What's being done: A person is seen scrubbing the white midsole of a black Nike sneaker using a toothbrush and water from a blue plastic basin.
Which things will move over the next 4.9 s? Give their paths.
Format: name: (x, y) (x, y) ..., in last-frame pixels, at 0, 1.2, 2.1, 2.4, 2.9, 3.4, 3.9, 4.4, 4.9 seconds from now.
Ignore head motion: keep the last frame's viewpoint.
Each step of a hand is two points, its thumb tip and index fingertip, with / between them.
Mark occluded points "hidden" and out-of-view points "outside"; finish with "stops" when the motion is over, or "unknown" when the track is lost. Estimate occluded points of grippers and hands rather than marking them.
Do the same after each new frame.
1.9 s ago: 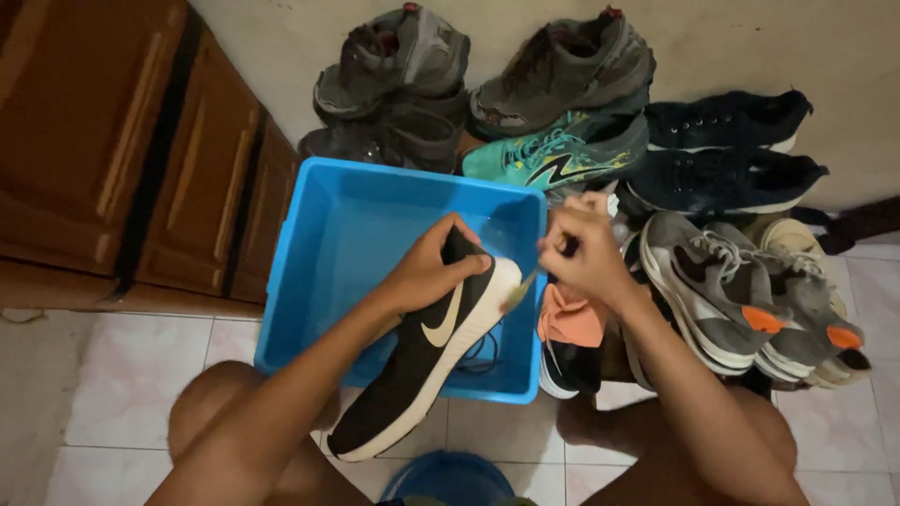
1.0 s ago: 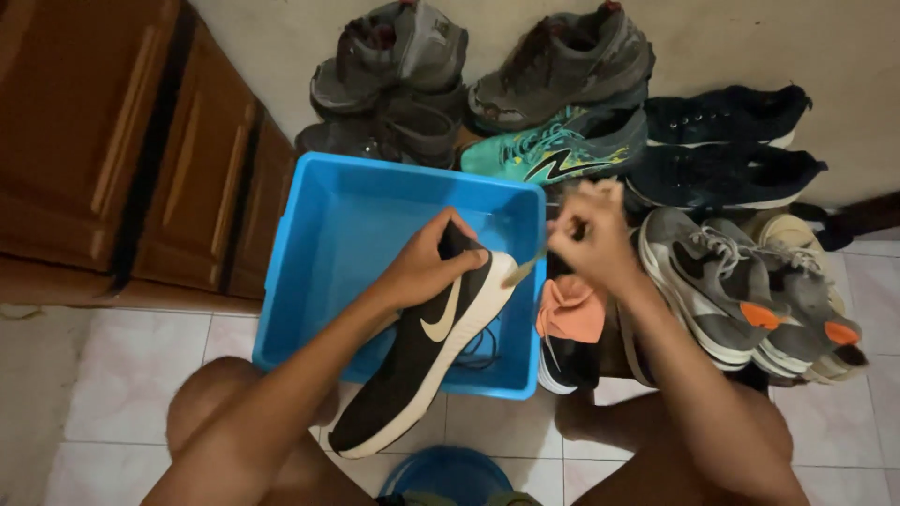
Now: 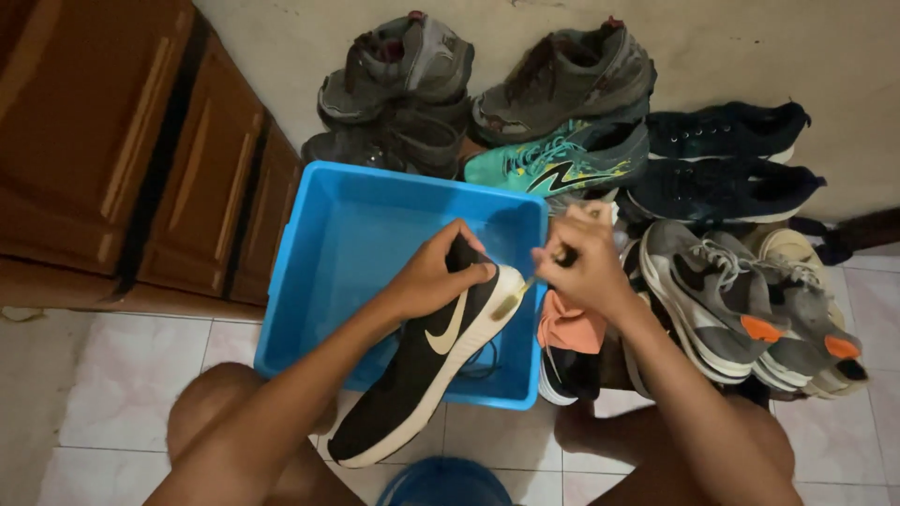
toothbrush: (527, 285) (527, 276) (530, 263) (531, 262) (530, 259) (526, 269) (511, 290) (525, 274) (525, 266)
right hand: (528, 250)/(556, 261) (517, 262)/(551, 254) (533, 240)/(563, 243) (530, 239)/(562, 242) (528, 235)/(559, 240) (519, 251)/(551, 253) (503, 274)/(538, 268) (516, 253)/(552, 255) (526, 243)/(562, 245)

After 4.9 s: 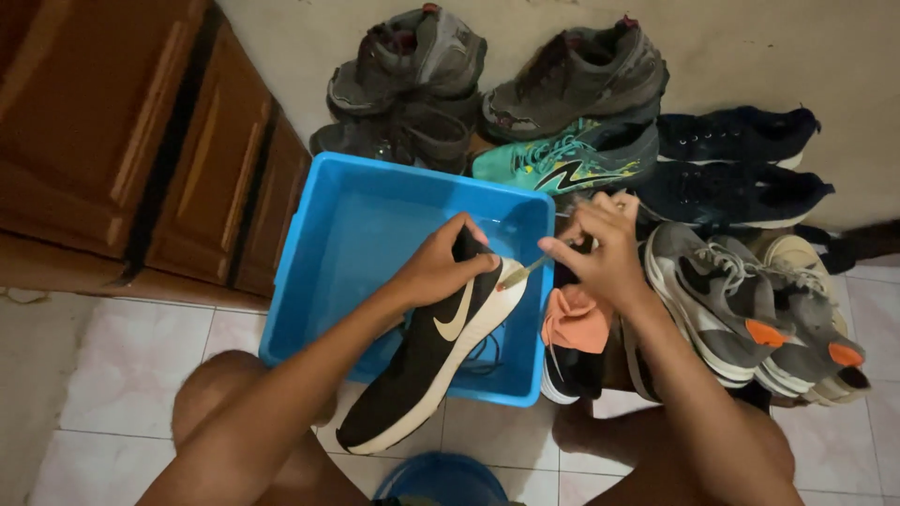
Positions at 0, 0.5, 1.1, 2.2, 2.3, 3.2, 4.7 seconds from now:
toothbrush: (534, 266) (531, 269) (529, 264) (535, 255) (525, 274) (519, 288) (539, 265)
right hand: (536, 243)/(571, 246) (528, 246)/(561, 250) (533, 241)/(565, 244) (534, 238)/(568, 243) (522, 251)/(557, 258) (511, 270)/(547, 266) (538, 245)/(571, 244)

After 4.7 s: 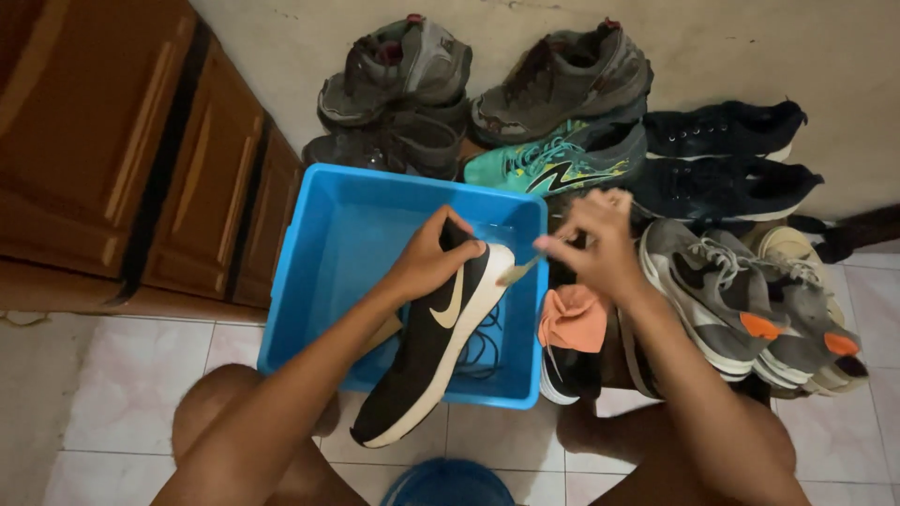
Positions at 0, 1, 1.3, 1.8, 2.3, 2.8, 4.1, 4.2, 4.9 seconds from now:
toothbrush: (532, 263) (517, 290) (523, 285) (525, 283) (537, 258) (539, 251) (507, 284) (521, 266) (502, 296)
right hand: (530, 243)/(563, 241) (510, 271)/(546, 265) (515, 265)/(550, 260) (519, 264)/(551, 260) (536, 239)/(569, 239) (541, 230)/(569, 233) (501, 267)/(531, 263) (525, 244)/(556, 243) (494, 278)/(527, 274)

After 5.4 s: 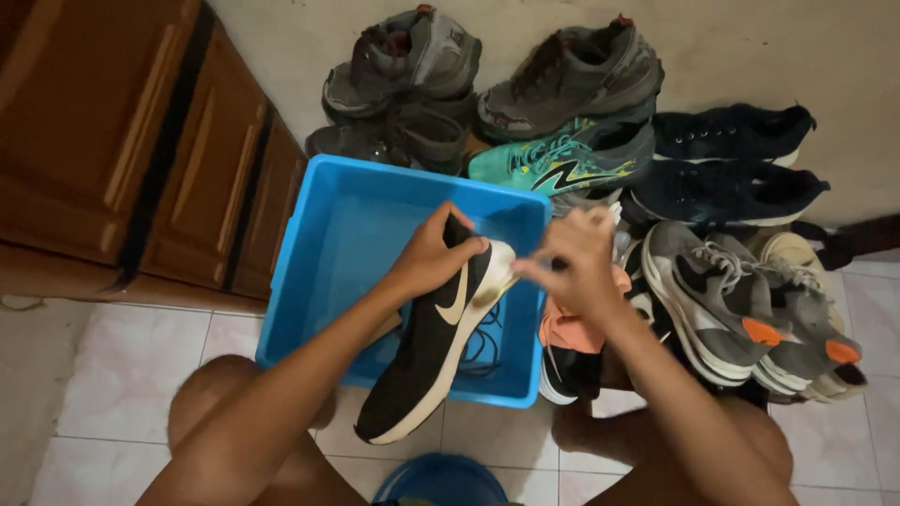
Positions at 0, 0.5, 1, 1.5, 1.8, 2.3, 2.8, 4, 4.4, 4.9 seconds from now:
black Nike sneaker with white midsole: (435, 336) (435, 333) (417, 302) (407, 295) (410, 301) (413, 303) (415, 306) (413, 301) (427, 312) (442, 331)
toothbrush: (508, 284) (517, 271) (529, 241) (488, 272) (490, 273) (493, 269) (496, 260) (519, 230) (537, 216) (523, 270)
left hand: (485, 243)/(471, 232) (478, 238)/(466, 229) (451, 202)/(434, 192) (432, 195)/(416, 183) (438, 199)/(424, 191) (443, 201)/(427, 194) (444, 205)/(429, 197) (435, 196)/(422, 188) (453, 212)/(440, 203) (479, 236)/(466, 224)
right hand: (505, 265)/(538, 264) (520, 249)/(552, 249) (541, 227)/(565, 237) (508, 271)/(500, 273) (507, 270)/(498, 278) (509, 267)/(499, 274) (514, 265)/(503, 273) (546, 236)/(540, 239) (577, 223)/(563, 218) (537, 258)/(551, 259)

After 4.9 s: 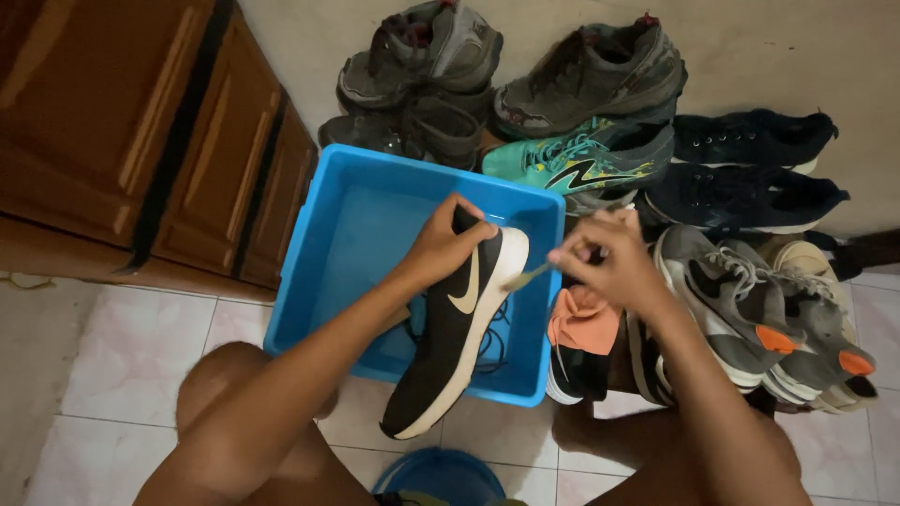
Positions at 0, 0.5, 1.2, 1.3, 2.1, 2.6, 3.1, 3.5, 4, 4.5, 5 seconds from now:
toothbrush: (539, 270) (524, 288) (546, 263) (525, 294) (542, 262) (538, 261) (527, 269) (520, 290) (526, 277) (532, 264) (530, 263)
right hand: (553, 258)/(568, 259) (534, 276)/(551, 273) (557, 252)/(576, 253) (532, 282)/(550, 280) (555, 250)/(570, 248) (554, 248)/(574, 240) (540, 256)/(565, 251) (528, 278)/(557, 274) (538, 263)/(566, 260) (544, 253)/(574, 250) (543, 249)/(571, 246)

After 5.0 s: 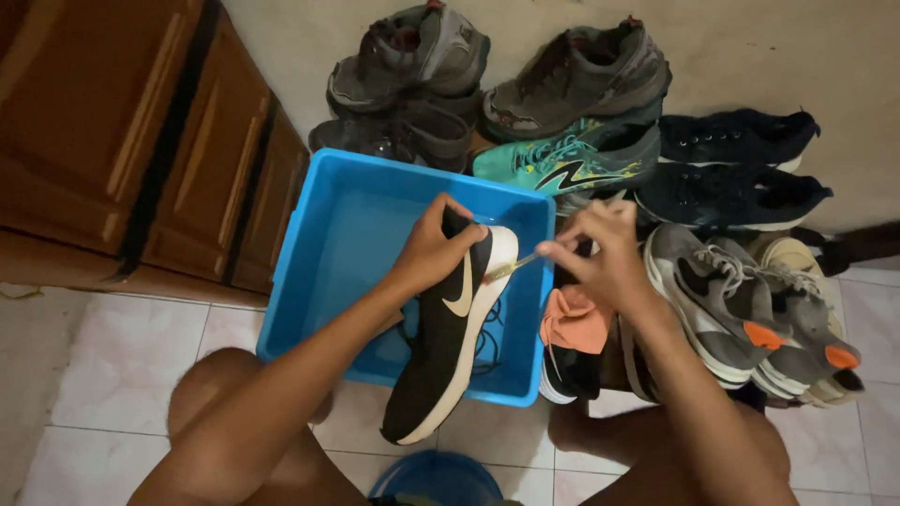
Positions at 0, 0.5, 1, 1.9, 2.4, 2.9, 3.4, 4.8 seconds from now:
toothbrush: (523, 261) (516, 284) (504, 304) (523, 276) (519, 290) (515, 291) (521, 282) (517, 280)
right hand: (535, 247)/(564, 244) (528, 270)/(553, 266) (511, 294)/(535, 281) (535, 266)/(556, 254) (528, 279)/(549, 267) (525, 283)/(548, 267) (532, 274)/(556, 263) (526, 272)/(549, 265)

